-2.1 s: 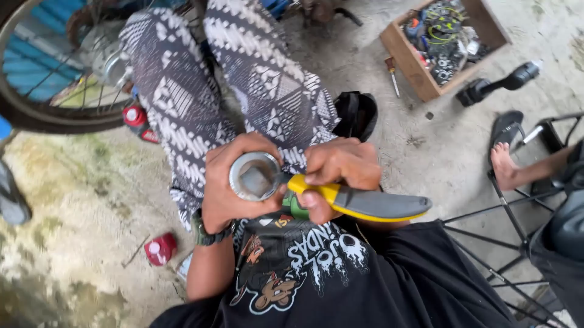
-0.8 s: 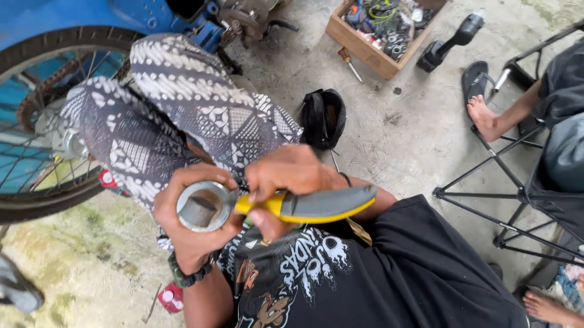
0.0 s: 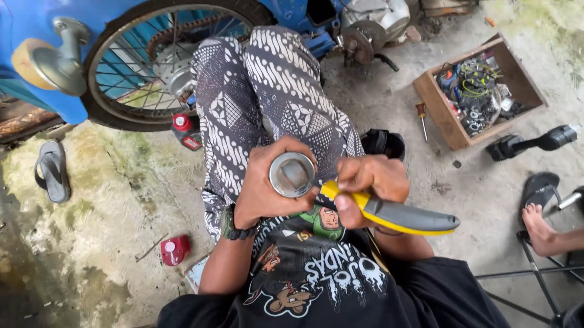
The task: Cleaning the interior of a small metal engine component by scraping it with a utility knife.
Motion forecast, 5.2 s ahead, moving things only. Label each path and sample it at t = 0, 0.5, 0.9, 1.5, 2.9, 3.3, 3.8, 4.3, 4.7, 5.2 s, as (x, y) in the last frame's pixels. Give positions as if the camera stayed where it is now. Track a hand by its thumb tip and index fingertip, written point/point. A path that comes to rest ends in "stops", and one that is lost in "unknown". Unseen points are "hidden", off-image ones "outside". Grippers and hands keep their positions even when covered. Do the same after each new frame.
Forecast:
yellow and grey utility knife: (385, 212) (381, 213) (383, 206) (381, 204) (381, 216) (378, 216) (379, 218) (376, 217) (369, 224) (371, 219)
left hand: (318, 191)/(314, 163) (316, 194)/(310, 163) (314, 191)/(308, 163) (313, 191)/(308, 166) (311, 182)/(299, 157) (310, 179)/(295, 155) (312, 177)/(293, 155) stops
right hand: (336, 192)/(347, 193) (332, 195)/(344, 195) (336, 186)/(351, 187) (334, 187)/(347, 187) (334, 195)/(347, 199) (328, 192)/(343, 193) (330, 195)/(342, 196) (329, 190)/(342, 194) (326, 196)/(337, 200) (328, 192)/(337, 195)

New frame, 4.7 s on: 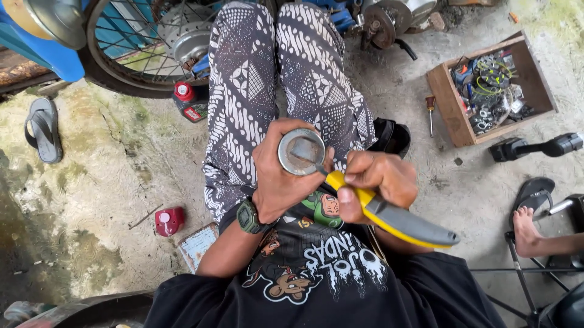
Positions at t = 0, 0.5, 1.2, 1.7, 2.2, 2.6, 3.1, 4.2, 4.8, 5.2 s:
round metal piston: (301, 152) (302, 153) (302, 158) (301, 161) (301, 149) (311, 138) (305, 147) (305, 160) (306, 164) (305, 167)
yellow and grey utility knife: (383, 212) (388, 208) (393, 202) (395, 192) (427, 188) (406, 192) (398, 195) (404, 196) (408, 192) (410, 194)
left hand: (329, 153)/(309, 128) (329, 156)/(310, 130) (327, 165)/(312, 137) (327, 173)/(304, 138) (318, 179)/(315, 136) (331, 172)/(333, 119) (333, 155)/(318, 125) (324, 180)/(325, 150) (323, 186)/(326, 154) (322, 191)/(326, 160)
right hand: (341, 179)/(352, 185) (345, 175)/(354, 180) (348, 173)/(358, 177) (348, 167)/(359, 171) (388, 184)/(398, 163) (356, 177)/(377, 162) (346, 176)/(362, 171) (349, 173)/(363, 173) (352, 173)/(365, 172) (354, 179)/(367, 179)

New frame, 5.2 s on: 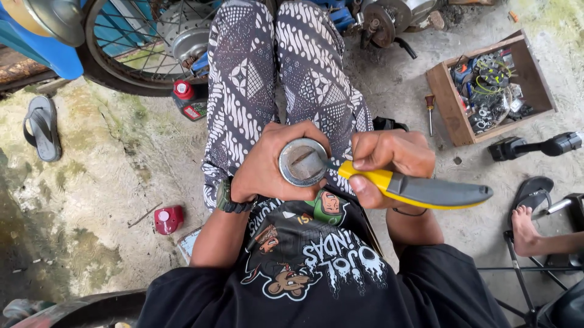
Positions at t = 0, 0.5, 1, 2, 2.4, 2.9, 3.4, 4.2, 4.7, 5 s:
yellow and grey utility knife: (408, 189) (407, 185) (404, 196) (396, 206) (397, 194) (397, 199) (391, 202) (392, 208) (398, 200) (397, 202)
left hand: (320, 186)/(324, 155) (320, 185)/(326, 156) (325, 178)/(328, 147) (327, 172)/(322, 139) (330, 170)/(321, 140) (328, 170)/(320, 138) (326, 161)/(316, 132) stops
right hand: (351, 173)/(365, 174) (353, 165)/(365, 167) (352, 171)/(362, 173) (344, 179)/(356, 182) (349, 164)/(361, 169) (349, 170)/(363, 176) (343, 173)/(356, 177) (341, 176)/(354, 180) (346, 172)/(358, 176) (344, 173)/(357, 177)

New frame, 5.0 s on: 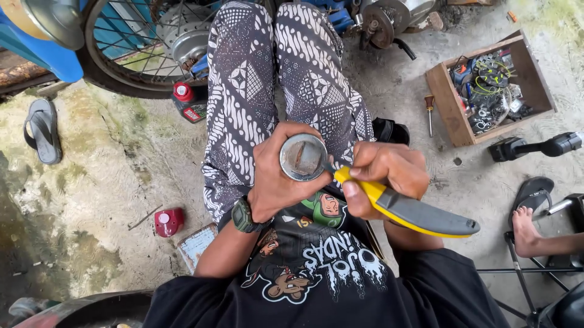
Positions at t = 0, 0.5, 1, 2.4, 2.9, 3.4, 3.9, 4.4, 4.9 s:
round metal piston: (303, 158) (303, 157) (302, 160) (302, 156) (303, 154) (302, 156) (304, 158) (298, 150) (289, 155)
yellow and grey utility knife: (398, 206) (398, 208) (401, 203) (392, 211) (389, 215) (432, 164) outside outside (412, 70)
left hand: (326, 164)/(314, 137) (328, 166)/(316, 136) (328, 167)/(315, 140) (328, 155)/(309, 132) (329, 152)/(311, 130) (330, 154)/(311, 131) (331, 161)/(314, 132) (328, 155)/(307, 124) (322, 160)/(293, 125)
right hand: (344, 176)/(358, 180) (344, 177)/(359, 183) (349, 174)/(359, 179) (342, 173)/(355, 181) (339, 179)/(351, 185) (393, 134)/(409, 134) (355, 6)/outside (345, 9)/outside (403, 45)/(389, 51)

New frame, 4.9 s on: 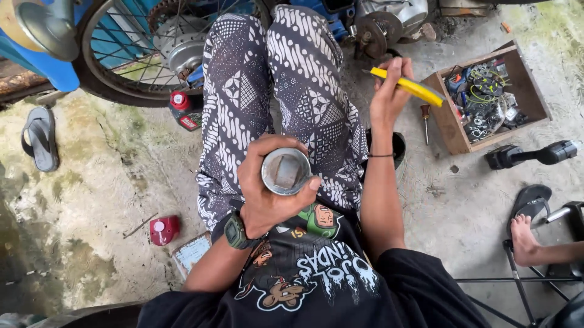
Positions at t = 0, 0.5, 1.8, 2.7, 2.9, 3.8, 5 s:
round metal piston: (286, 171) (291, 178) (289, 171) (274, 167) (275, 165) (282, 161) (291, 166)
yellow and grey utility knife: (408, 86) (376, 130) (365, 108) (326, 165) (333, 163) (350, 126) (388, 105)
left hand: (319, 176)/(290, 141) (325, 184)/(302, 151) (320, 177)/(297, 146) (299, 189)/(298, 158) (304, 186)/(296, 146) (308, 178)/(295, 147) (313, 185)/(305, 159)
right hand: (398, 62)/(386, 67) (354, 103)/(359, 98) (346, 86)/(348, 84) (313, 172)/(312, 117) (337, 164)/(323, 111) (310, 142)/(313, 127) (315, 150)/(318, 146)

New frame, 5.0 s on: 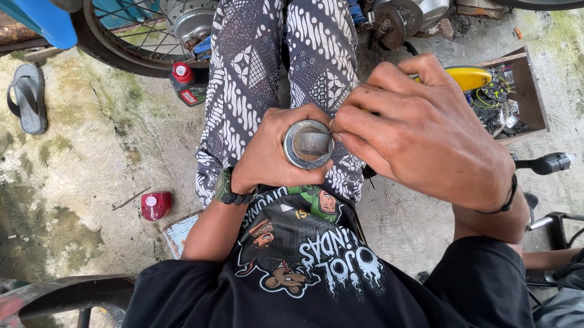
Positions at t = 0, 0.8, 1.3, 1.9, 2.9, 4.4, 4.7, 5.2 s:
round metal piston: (308, 144) (312, 147) (310, 146) (310, 146) (312, 147) (312, 135) stops
yellow and grey utility knife: (429, 84) (433, 74) (438, 76) (441, 69) (447, 73) (447, 92) (446, 97) (442, 108)
left hand: (329, 166)/(325, 138) (332, 168)/(326, 138) (330, 165)/(327, 137) (331, 165)/(326, 138) (332, 169)/(330, 138) (335, 151)/(331, 120) (335, 150)/(329, 118) (334, 147)/(325, 114)
right hand: (339, 128)/(343, 123) (335, 119)/(340, 113) (341, 121)/(345, 118) (337, 123)/(344, 116) (340, 121)/(346, 114) (346, 110)/(355, 111) (346, 114)/(355, 114) (346, 121)/(356, 119)

